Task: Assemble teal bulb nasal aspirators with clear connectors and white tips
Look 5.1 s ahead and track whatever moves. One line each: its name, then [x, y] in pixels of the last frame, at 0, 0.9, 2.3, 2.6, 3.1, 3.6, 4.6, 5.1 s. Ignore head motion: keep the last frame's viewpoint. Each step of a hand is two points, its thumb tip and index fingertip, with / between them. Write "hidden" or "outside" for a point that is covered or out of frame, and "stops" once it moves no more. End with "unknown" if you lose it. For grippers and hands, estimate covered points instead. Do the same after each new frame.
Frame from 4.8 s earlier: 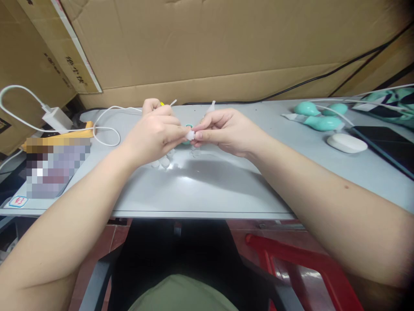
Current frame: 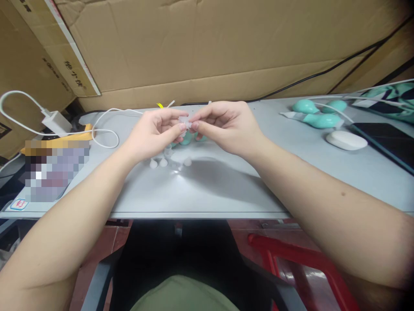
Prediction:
clear plastic connector: [184, 124] [185, 125] [190, 132] [190, 133] [190, 133] [190, 133] [190, 135] [208, 104]
left hand: [194, 126]/[190, 119] [196, 128]/[192, 120] [199, 138]/[192, 138] [198, 141]/[189, 137] [190, 135]/[183, 137] [191, 135]/[185, 137] [194, 136]/[184, 138] [184, 129]/[184, 118]
right hand: [185, 126]/[188, 126] [182, 128]/[189, 128] [187, 138]/[181, 134] [185, 138]/[181, 134] [184, 138]/[180, 135] [185, 137]/[180, 136] [184, 140]/[181, 137] [211, 108]/[209, 105]

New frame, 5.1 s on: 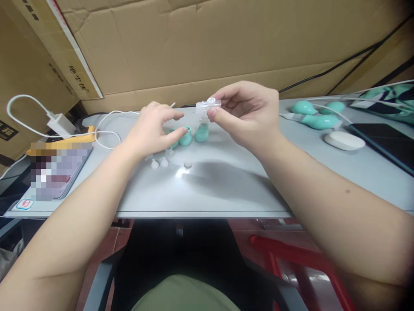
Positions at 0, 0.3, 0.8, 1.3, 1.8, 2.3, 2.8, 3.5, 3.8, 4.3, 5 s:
white nozzle tip: [188, 163] [188, 163] [188, 163] [188, 163] [188, 163] [188, 163] [188, 163] [188, 163] [188, 163] [188, 163] [190, 152]
clear plastic connector: [207, 106] [201, 115] [206, 109] [200, 120] [196, 125] [193, 126] [193, 127] [192, 130] [192, 130] [191, 124] [180, 117]
teal rubber bulb: [185, 137] [185, 136] [173, 107] [167, 126] [175, 133] [174, 131] [177, 132] [178, 134] [179, 134] [175, 131] [163, 125]
left hand: [184, 130]/[184, 120] [186, 136]/[183, 133] [175, 100]/[164, 104] [179, 128]/[178, 126] [187, 137]/[187, 136] [182, 135]/[181, 129] [183, 137]/[181, 136] [182, 139]/[183, 135] [184, 138]/[185, 133] [185, 133]/[188, 126] [176, 127]/[173, 122]
right hand: [210, 110]/[209, 108] [198, 118]/[201, 114] [200, 113]/[209, 107] [195, 124]/[202, 117] [193, 137]/[199, 124] [189, 139]/[197, 124] [189, 142]/[198, 127] [187, 145]/[198, 133] [185, 146]/[199, 134] [184, 137]/[192, 124] [189, 157]/[186, 155]

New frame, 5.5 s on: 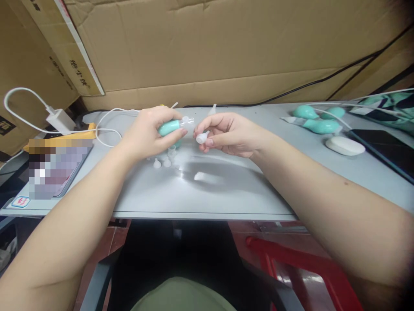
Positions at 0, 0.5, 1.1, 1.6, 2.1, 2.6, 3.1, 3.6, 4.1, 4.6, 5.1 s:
white nozzle tip: [202, 138] [204, 133] [204, 126] [205, 127] [203, 128] [203, 127] [201, 128] [202, 131] [200, 133] [200, 123] [205, 91]
clear plastic connector: [187, 122] [185, 123] [188, 127] [190, 129] [190, 128] [190, 128] [190, 129] [191, 131] [192, 133] [189, 125] [199, 105]
teal rubber bulb: [169, 128] [168, 129] [170, 130] [172, 133] [171, 132] [172, 132] [172, 132] [174, 135] [178, 135] [172, 130] [194, 119]
left hand: [183, 131]/[181, 127] [181, 133]/[176, 131] [183, 134]/[180, 132] [185, 136]/[185, 135] [185, 135]/[183, 134] [184, 135]/[183, 133] [186, 135]/[186, 133] [185, 136]/[184, 133] [188, 137]/[184, 132] [187, 131]/[188, 125] [177, 118]/[177, 109]
right hand: [201, 147]/[198, 134] [205, 142]/[202, 128] [198, 133]/[204, 121] [194, 138]/[204, 124] [192, 136]/[200, 128] [190, 136]/[200, 127] [197, 134]/[194, 130] [197, 136]/[195, 133] [194, 139]/[198, 139] [190, 129]/[193, 130] [197, 102]/[206, 101]

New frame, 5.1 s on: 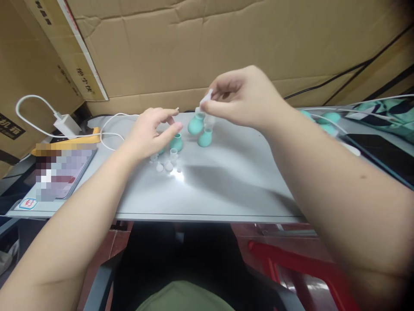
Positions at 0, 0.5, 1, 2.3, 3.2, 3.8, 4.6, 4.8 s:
white nozzle tip: [206, 98] [196, 119] stops
clear plastic connector: [201, 111] [194, 129] stops
teal rubber bulb: [196, 124] [191, 140] [197, 143] stops
white nozzle tip: [168, 165] [168, 165] [168, 165] [183, 136] [185, 140] [186, 137] stops
left hand: [180, 124]/[179, 115] [182, 137]/[181, 131] [167, 147]/[177, 151] [177, 141]/[176, 139] [188, 149]/[185, 138] [189, 144]/[188, 137] stops
right hand: [199, 108]/[207, 108] [192, 127]/[196, 123] [190, 157]/[191, 168] [191, 137]/[200, 133] [188, 144]/[192, 139] [186, 141]/[192, 135] [188, 139]/[193, 134] [189, 138]/[194, 135]

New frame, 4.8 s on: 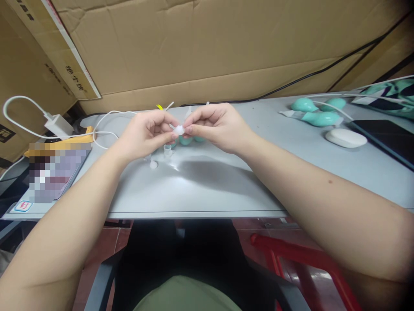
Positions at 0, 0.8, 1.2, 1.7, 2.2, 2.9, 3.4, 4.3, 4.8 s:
white nozzle tip: [179, 130] [181, 135] [181, 136] [179, 133] [170, 158] [170, 164] stops
clear plastic connector: [168, 151] [168, 151] [168, 151] [168, 151] [168, 151] [168, 151] [171, 144] [178, 128] [179, 128]
left hand: [181, 139]/[179, 130] [183, 141]/[178, 142] [183, 142]/[178, 143] [182, 137]/[181, 139] [164, 159]/[163, 164] [164, 153]/[170, 150] [170, 146]/[168, 144] [184, 122]/[181, 119] [187, 123]/[185, 120]
right hand: [179, 133]/[185, 129] [181, 137]/[189, 132] [180, 136]/[188, 133] [179, 132]/[186, 130] [188, 151]/[188, 155] [191, 157]/[190, 163] [195, 157]/[194, 162] [178, 133]/[187, 130] [179, 129]/[186, 127]

